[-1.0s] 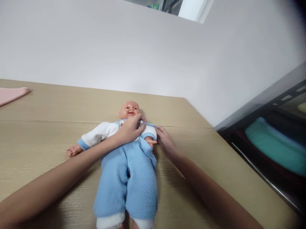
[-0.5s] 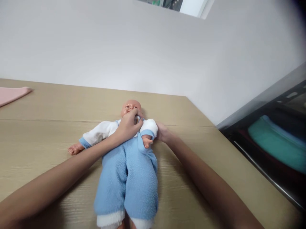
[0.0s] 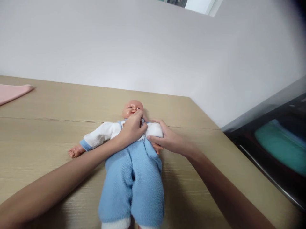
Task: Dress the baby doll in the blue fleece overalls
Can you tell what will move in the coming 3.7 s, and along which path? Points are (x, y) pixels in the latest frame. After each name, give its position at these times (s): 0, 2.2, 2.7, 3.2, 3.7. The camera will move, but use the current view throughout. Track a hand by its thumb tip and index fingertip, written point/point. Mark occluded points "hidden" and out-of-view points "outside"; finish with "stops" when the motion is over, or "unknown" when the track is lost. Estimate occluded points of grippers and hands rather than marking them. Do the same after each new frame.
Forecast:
baby doll in blue fleece overalls: (132, 151) (135, 151) (135, 150) (136, 153) (136, 156)
left hand: (143, 123)/(146, 122) (150, 131)/(154, 130) (147, 123)/(147, 124) (141, 181)/(144, 166) outside/(134, 209)

